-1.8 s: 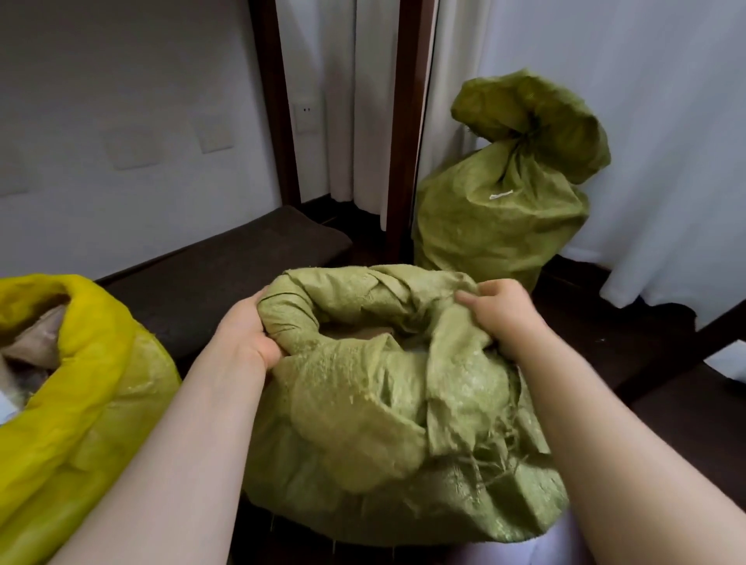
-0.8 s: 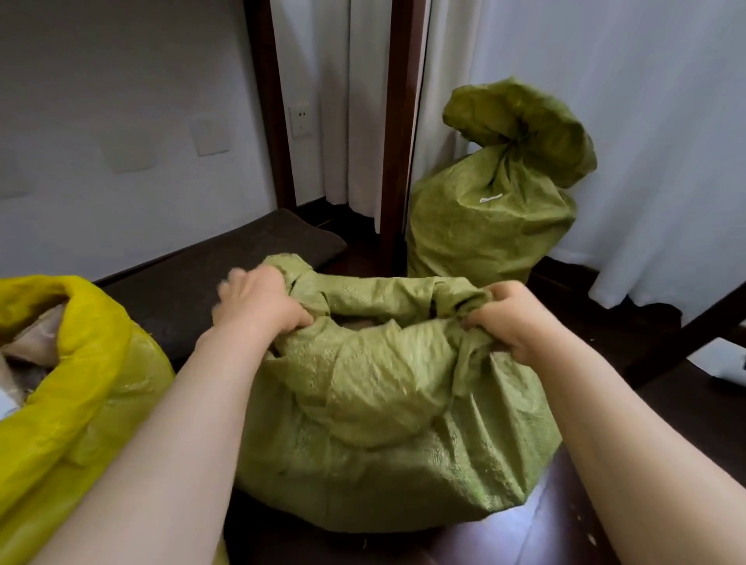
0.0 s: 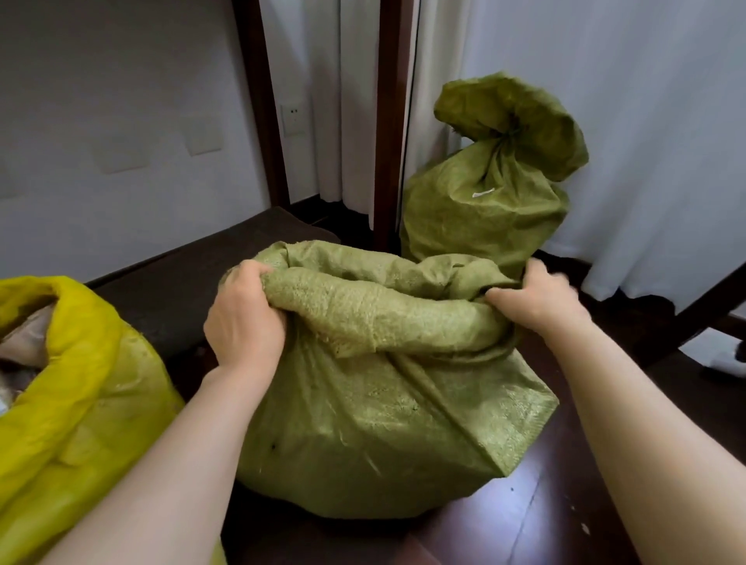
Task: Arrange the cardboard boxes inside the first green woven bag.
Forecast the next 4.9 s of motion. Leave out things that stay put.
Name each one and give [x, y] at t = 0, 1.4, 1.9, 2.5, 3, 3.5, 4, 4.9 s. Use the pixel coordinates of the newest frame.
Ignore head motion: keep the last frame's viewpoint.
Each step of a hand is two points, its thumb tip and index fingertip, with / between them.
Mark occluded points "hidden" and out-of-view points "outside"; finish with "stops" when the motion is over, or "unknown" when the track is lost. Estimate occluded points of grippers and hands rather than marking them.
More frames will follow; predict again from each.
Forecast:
green woven bag: [390, 382] [382, 390] [391, 378] [431, 404] [413, 427] [411, 436] [388, 403] [403, 383]
left hand: [254, 296]/[259, 267] [315, 361]/[312, 349] [304, 324]/[320, 352] [424, 304]/[425, 297] [434, 278]/[419, 298] [385, 322]/[346, 289] [297, 288]/[312, 298] [304, 294]/[323, 303]
right hand: [491, 290]/[519, 272] [461, 349]/[468, 342] [476, 276]/[453, 290] [512, 328]/[501, 352] [448, 293]/[461, 287] [480, 301]/[481, 317] [375, 295]/[396, 307] [446, 312]/[503, 370]

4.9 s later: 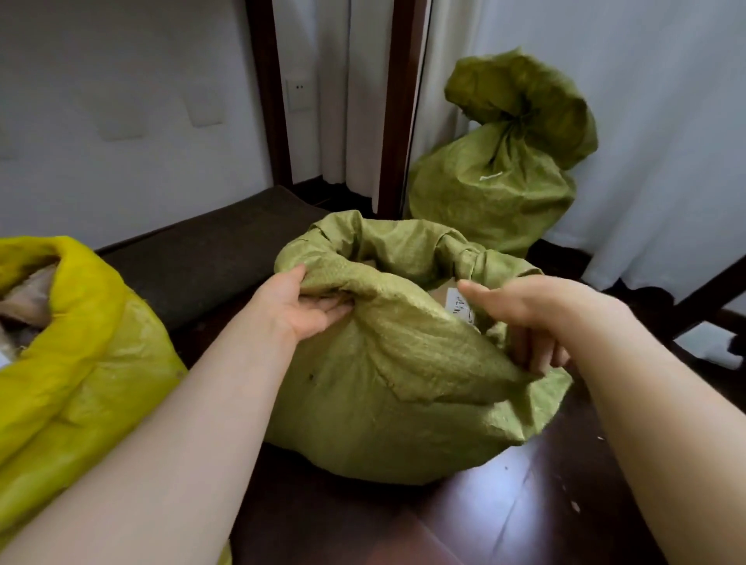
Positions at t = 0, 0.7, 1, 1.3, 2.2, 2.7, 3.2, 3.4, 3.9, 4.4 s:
green woven bag: [408, 355] [390, 333] [394, 346] [393, 346] [387, 348] [405, 362] [378, 393] [372, 392] [357, 406] [357, 395]
left hand: [311, 265]/[329, 276] [285, 280]/[307, 272] [301, 327]/[287, 336] [339, 268]/[305, 299] [316, 258]/[304, 212] [467, 257]/[444, 276] [446, 260]/[426, 258] [385, 281]/[359, 282] [335, 292]/[312, 303] [291, 351]/[271, 298]
right hand: [455, 285]/[508, 345] [463, 274]/[450, 251] [515, 281]/[523, 268] [434, 295]/[471, 308] [468, 269]/[480, 271] [503, 285]/[494, 305] [455, 285]/[443, 275] [458, 286]/[444, 284] [397, 342]/[393, 290] [396, 331]/[402, 284]

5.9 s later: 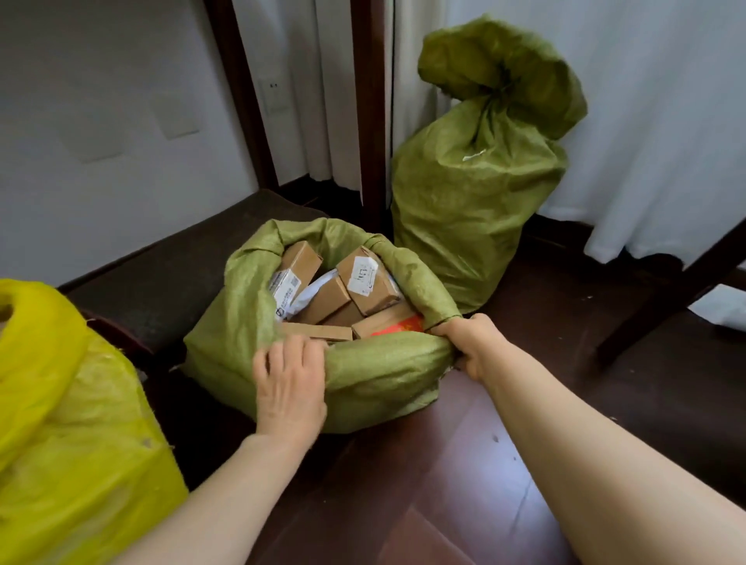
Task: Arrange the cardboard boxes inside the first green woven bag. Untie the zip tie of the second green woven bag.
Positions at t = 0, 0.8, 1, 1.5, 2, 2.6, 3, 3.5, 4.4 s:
green woven bag: [326, 338] [321, 327] [320, 321] [318, 313] [315, 310] [324, 314] [317, 315] [307, 312] [289, 232]
left hand: [316, 384]/[317, 355] [388, 366]/[404, 373] [376, 369]/[386, 383] [309, 341]/[287, 334] [240, 302]/[211, 311] [212, 318]/[202, 330] [221, 299]/[232, 302] [283, 300]/[272, 291] [445, 151]/[430, 144]
right hand: [426, 331]/[445, 324] [466, 336]/[465, 324] [455, 352]/[441, 337] [411, 344]/[410, 340] [408, 318]/[404, 330] [421, 328]/[425, 326] [438, 298]/[454, 283] [416, 282]/[414, 277] [488, 175]/[478, 185]

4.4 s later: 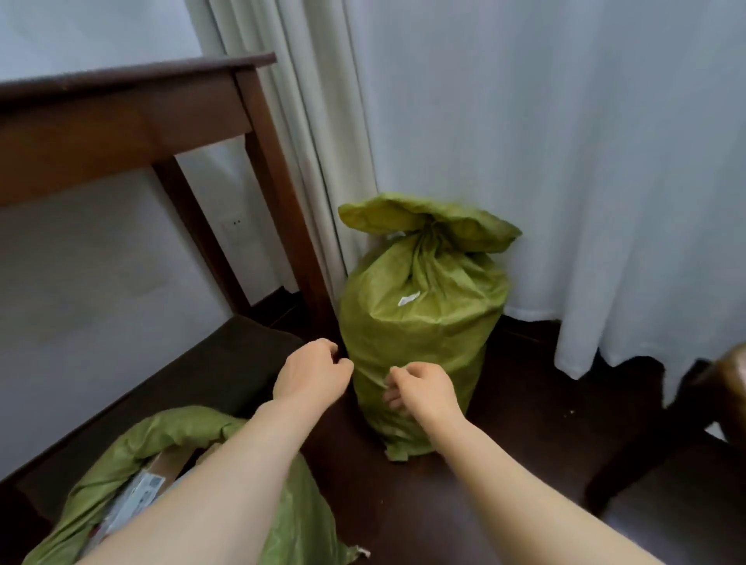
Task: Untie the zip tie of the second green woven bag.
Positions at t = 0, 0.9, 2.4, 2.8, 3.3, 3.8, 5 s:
green woven bag with white label: [422, 315] [422, 315] [382, 375] [392, 396] [406, 406] stops
left hand: [343, 356]/[335, 337] [377, 251]/[347, 204] [362, 330]/[362, 255] [354, 400]/[329, 374] [370, 359]/[340, 300] [351, 330]/[351, 316] [373, 357]/[344, 298]
right hand: [395, 368]/[383, 385] [437, 219]/[471, 174] [363, 340]/[390, 285] [401, 343]/[355, 332] [416, 330]/[382, 319] [368, 332]/[357, 317] [371, 348]/[370, 338]

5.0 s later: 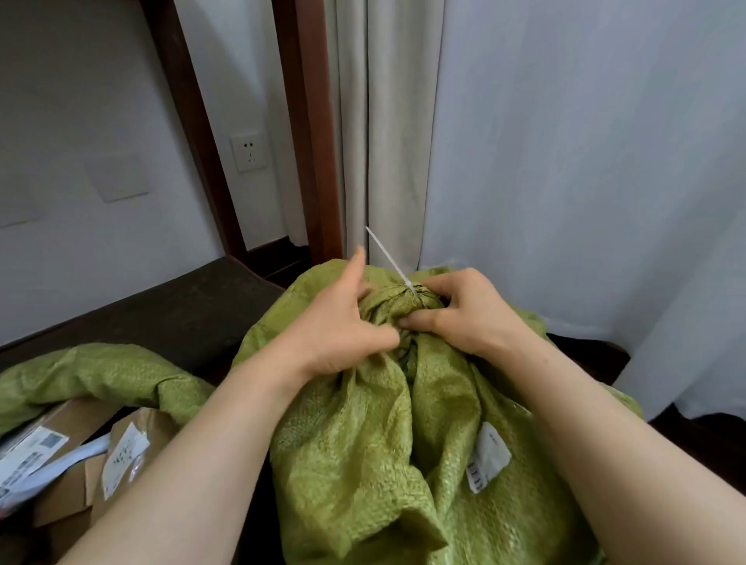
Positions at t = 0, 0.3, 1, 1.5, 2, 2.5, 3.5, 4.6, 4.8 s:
green woven bag with white label: [425, 425] [423, 426] [424, 416] [427, 409] [423, 407] [420, 408] [421, 415] [422, 429] [425, 428]
white zip tie: [402, 277] [390, 269] [399, 297] [405, 323] [402, 335] [400, 322] [401, 317] [406, 319] [401, 309]
left hand: [398, 337]/[370, 243] [404, 274]/[406, 261] [399, 304]/[403, 294] [407, 324]/[404, 319] [403, 331]/[405, 326] [402, 326]/[406, 304] [401, 314]/[407, 299] [402, 318]/[393, 270] [407, 355]/[388, 264]
right hand: [396, 323]/[396, 309] [397, 311]/[392, 299] [409, 330]/[388, 290] [412, 329]/[404, 329] [399, 336]/[404, 332] [403, 321]/[403, 317] [403, 309]/[403, 308] [389, 344]/[394, 303] [412, 321]/[408, 312]

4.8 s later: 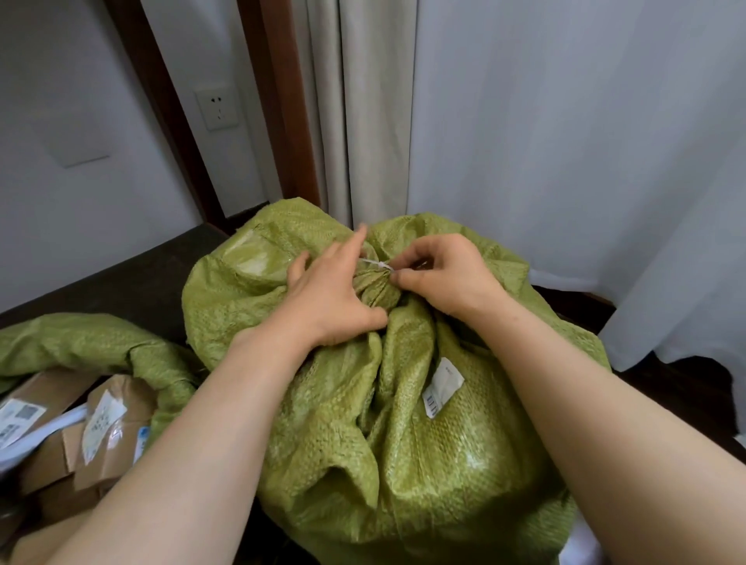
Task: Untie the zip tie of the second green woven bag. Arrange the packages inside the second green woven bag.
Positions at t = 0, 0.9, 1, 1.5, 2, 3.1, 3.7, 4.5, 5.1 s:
green woven bag with white label: [402, 379] [402, 376] [401, 376] [400, 377] [397, 377] [401, 359] hidden hidden [366, 367]
white zip tie: [380, 264] [386, 279] [386, 279] [377, 278] [372, 271] [457, 177] hidden hidden hidden
left hand: [386, 310]/[365, 217] [389, 277]/[393, 266] [385, 278]/[392, 269] [375, 283]/[385, 274] [364, 282]/[375, 271] [362, 291]/[380, 247] unknown
right hand: [391, 275]/[387, 267] [376, 284]/[384, 277] [374, 283]/[382, 280] [376, 276]/[377, 279] [384, 272]/[382, 279] [488, 113]/[485, 120] unknown

